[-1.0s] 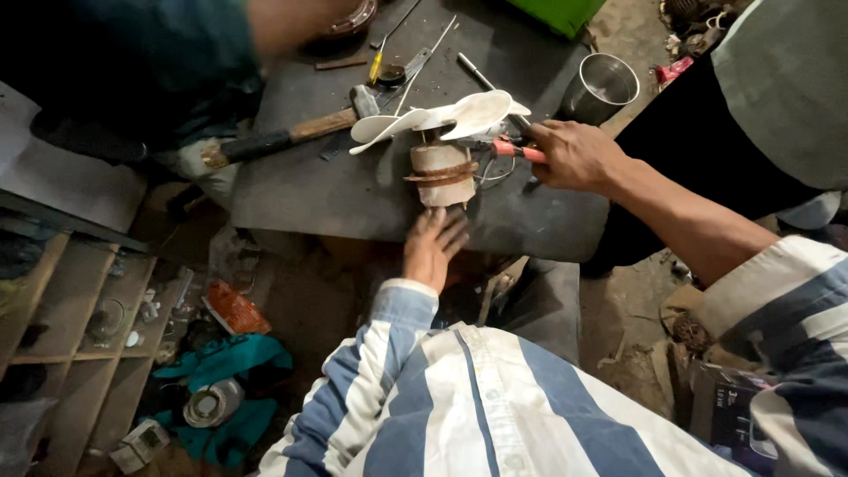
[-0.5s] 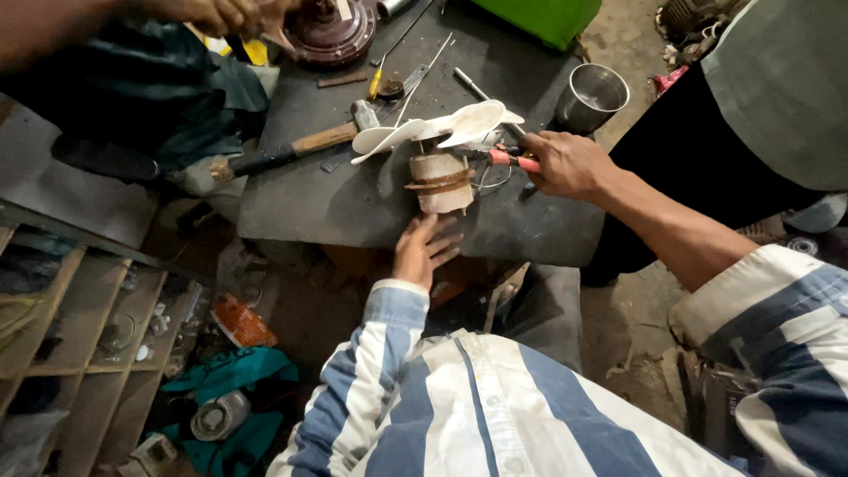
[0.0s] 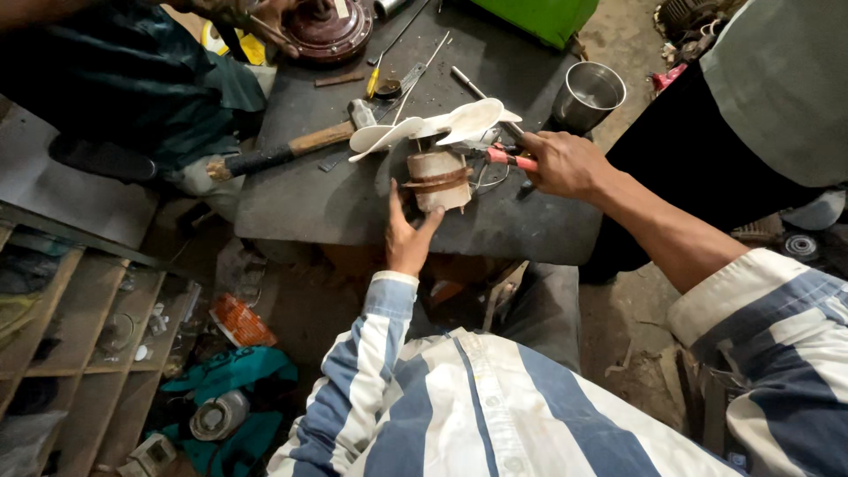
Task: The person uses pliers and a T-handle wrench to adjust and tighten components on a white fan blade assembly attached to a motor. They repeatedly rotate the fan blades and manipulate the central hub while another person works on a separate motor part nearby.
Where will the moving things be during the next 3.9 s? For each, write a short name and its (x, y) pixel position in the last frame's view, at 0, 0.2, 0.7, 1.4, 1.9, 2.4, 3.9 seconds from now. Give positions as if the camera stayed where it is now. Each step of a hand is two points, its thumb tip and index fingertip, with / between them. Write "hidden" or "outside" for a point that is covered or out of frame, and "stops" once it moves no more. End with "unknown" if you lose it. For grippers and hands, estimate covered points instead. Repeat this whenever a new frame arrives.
red-handled pliers: (509, 158) (508, 157) (507, 160) (508, 157) (503, 158) (505, 157) (513, 176)
T-handle wrench: (477, 93) (477, 93) (481, 99) (508, 206) (449, 277) (414, 322) (360, 310)
left hand: (438, 210)/(390, 179) (455, 234)/(438, 212) (574, 199)/(569, 189) (531, 282)/(534, 271) (422, 332)/(434, 310) (375, 381)/(387, 374) (316, 336)/(330, 320)
right hand: (534, 171)/(533, 151) (536, 172)/(530, 146) (533, 180)/(527, 145) (525, 165)/(527, 146) (525, 168)/(525, 147) (530, 167)/(526, 146) (529, 209)/(525, 192)

